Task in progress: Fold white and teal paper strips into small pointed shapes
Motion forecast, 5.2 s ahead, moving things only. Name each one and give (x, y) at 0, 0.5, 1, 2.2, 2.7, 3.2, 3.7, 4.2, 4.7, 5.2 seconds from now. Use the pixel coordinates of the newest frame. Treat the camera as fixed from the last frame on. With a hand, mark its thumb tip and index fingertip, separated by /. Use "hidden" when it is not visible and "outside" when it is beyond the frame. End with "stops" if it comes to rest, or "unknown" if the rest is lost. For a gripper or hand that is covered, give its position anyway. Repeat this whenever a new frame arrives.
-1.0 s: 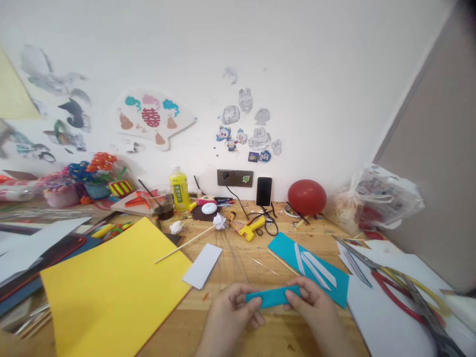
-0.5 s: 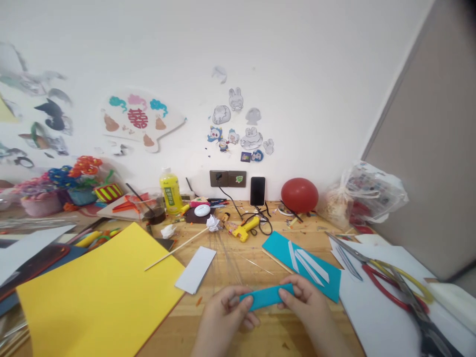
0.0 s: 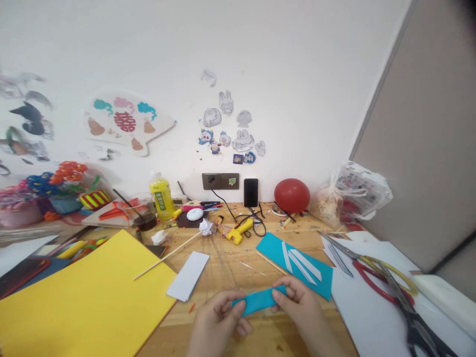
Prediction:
small folded teal paper strip: (259, 300) (264, 305) (261, 315) (259, 311) (263, 317) (260, 329) (259, 332) stops
left hand: (250, 298)/(245, 300) (253, 317)/(260, 328) (251, 336)/(272, 334) (256, 332)/(258, 293) (259, 331)/(254, 287) (269, 327)/(261, 338) (266, 325)/(267, 345) (268, 330)/outside (269, 328)/(266, 353) (275, 345)/(264, 345)
right hand: (272, 291)/(275, 292) (269, 295)/(273, 294) (267, 303)/(271, 302) (264, 303)/(269, 325) (271, 295)/(278, 322) (264, 308)/(273, 321) (263, 309)/(275, 324) (263, 314)/(274, 340) (265, 312)/(273, 339) (265, 307)/(279, 329)

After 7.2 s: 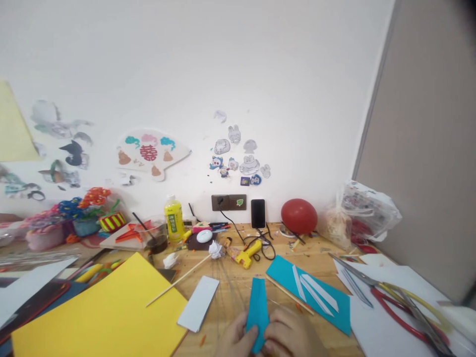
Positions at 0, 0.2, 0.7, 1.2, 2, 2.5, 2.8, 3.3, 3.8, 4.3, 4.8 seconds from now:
small folded teal paper strip: (258, 311) (261, 308) (263, 316) (264, 312) (264, 314) (266, 315) (265, 314) (268, 322) (271, 340) (270, 345) outside
left hand: (262, 323)/(261, 324) (267, 328)/(266, 322) (276, 356)/(270, 328) (275, 352)/(267, 325) (278, 350)/(268, 329) (279, 356)/(270, 336) (277, 353)/(269, 334) (253, 328)/(257, 329) (263, 321)/(260, 335) (260, 317)/(254, 345) (264, 326)/(264, 355)
right hand: (266, 340)/(265, 346) (267, 334)/(264, 335) (268, 346)/(269, 351) (267, 332)/(271, 337) (274, 340)/(269, 331) (269, 340)/(266, 327) (273, 319)/(270, 309) (286, 304)/(287, 284) (272, 324)/(271, 336) (272, 330)/(270, 339) (268, 340)/(268, 344)

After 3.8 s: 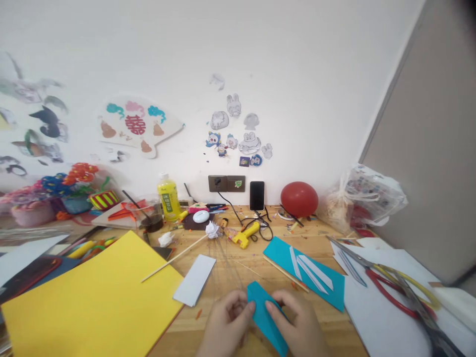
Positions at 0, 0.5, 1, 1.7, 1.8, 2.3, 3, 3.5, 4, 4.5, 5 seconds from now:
small folded teal paper strip: (266, 316) (265, 321) (271, 333) (274, 337) (275, 339) (273, 343) (276, 341) (277, 339) (276, 345) (271, 345) (275, 345)
left hand: (259, 300)/(255, 311) (256, 296)/(249, 320) (260, 304)/(258, 328) (269, 323)/(255, 327) (268, 320)/(257, 329) (267, 318)/(260, 335) (270, 329)/(264, 336) (268, 326)/(265, 328) (263, 312)/(257, 329) (258, 305)/(255, 326) (259, 306)/(253, 335)
right hand: (267, 302)/(266, 312) (267, 307)/(265, 315) (262, 315)/(262, 318) (267, 316)/(260, 306) (268, 316)/(262, 310) (265, 330)/(258, 317) (268, 325)/(265, 314) (267, 314)/(266, 310) (265, 313)/(262, 316) (266, 320)/(255, 322) (263, 307)/(262, 316)

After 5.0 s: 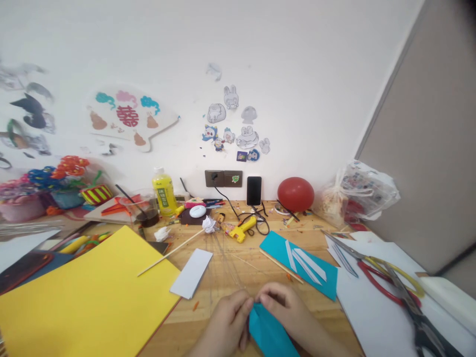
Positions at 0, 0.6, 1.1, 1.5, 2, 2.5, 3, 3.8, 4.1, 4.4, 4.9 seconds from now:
small folded teal paper strip: (270, 333) (273, 333) (271, 334) (264, 336) (264, 337) (266, 338) (266, 340) (262, 338) (264, 338) (263, 334) (260, 332)
left hand: (255, 297)/(249, 324) (253, 297)/(250, 322) (257, 298)/(252, 315) (257, 297)/(251, 319) (257, 298)/(251, 319) (261, 300)/(249, 319) (260, 301)/(250, 320) (256, 299)/(247, 323) (258, 300)/(249, 323) (258, 300)/(247, 323) (257, 296)/(247, 316)
right hand: (259, 297)/(257, 306) (257, 301)/(264, 306) (256, 298)/(264, 306) (256, 304)/(264, 312) (257, 303)/(261, 313) (257, 303)/(260, 315) (258, 304)/(262, 316) (257, 302)/(264, 317) stops

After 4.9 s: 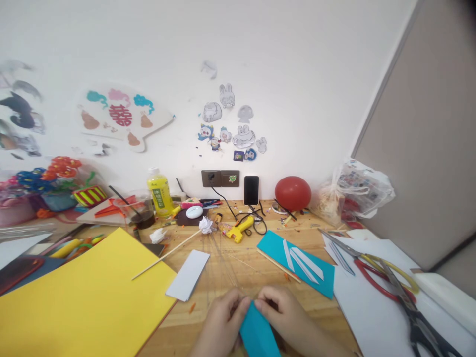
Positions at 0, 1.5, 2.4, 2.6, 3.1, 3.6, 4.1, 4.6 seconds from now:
small folded teal paper strip: (257, 333) (254, 286) (252, 286) (253, 288) (252, 282) (257, 300) (256, 311) (260, 322)
left hand: (254, 297)/(244, 318) (260, 306)/(254, 308) (261, 320)/(257, 308) (261, 316)/(257, 307) (258, 310)/(254, 305) (243, 302)/(249, 303) (248, 295)/(246, 308) (255, 303)/(246, 321)
right hand: (254, 300)/(264, 316) (253, 308)/(256, 313) (258, 307)/(259, 298) (258, 307)/(258, 298) (259, 296)/(259, 284) (266, 300)/(262, 299) (255, 299)/(253, 300) (257, 303)/(255, 303)

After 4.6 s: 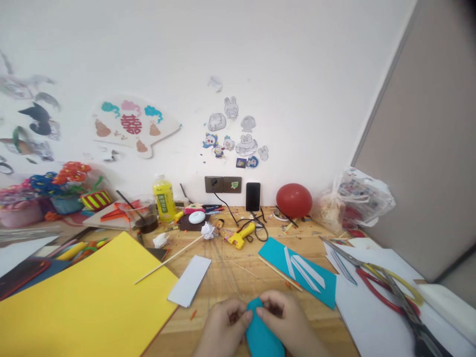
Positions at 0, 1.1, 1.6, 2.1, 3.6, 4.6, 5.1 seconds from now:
small folded teal paper strip: (262, 331) (265, 340) (264, 341) (264, 342) (259, 341) (258, 338) (247, 298)
left hand: (257, 310)/(247, 329) (255, 304)/(249, 327) (256, 304)/(249, 326) (254, 305)/(249, 328) (252, 306)/(250, 326) (253, 301)/(247, 314) (234, 282)/(229, 291)
right hand: (259, 311)/(256, 311) (259, 311)/(256, 308) (261, 317)/(254, 312) (255, 311)/(258, 311) (256, 313)/(257, 302) (258, 307)/(257, 294) (261, 299)/(261, 287)

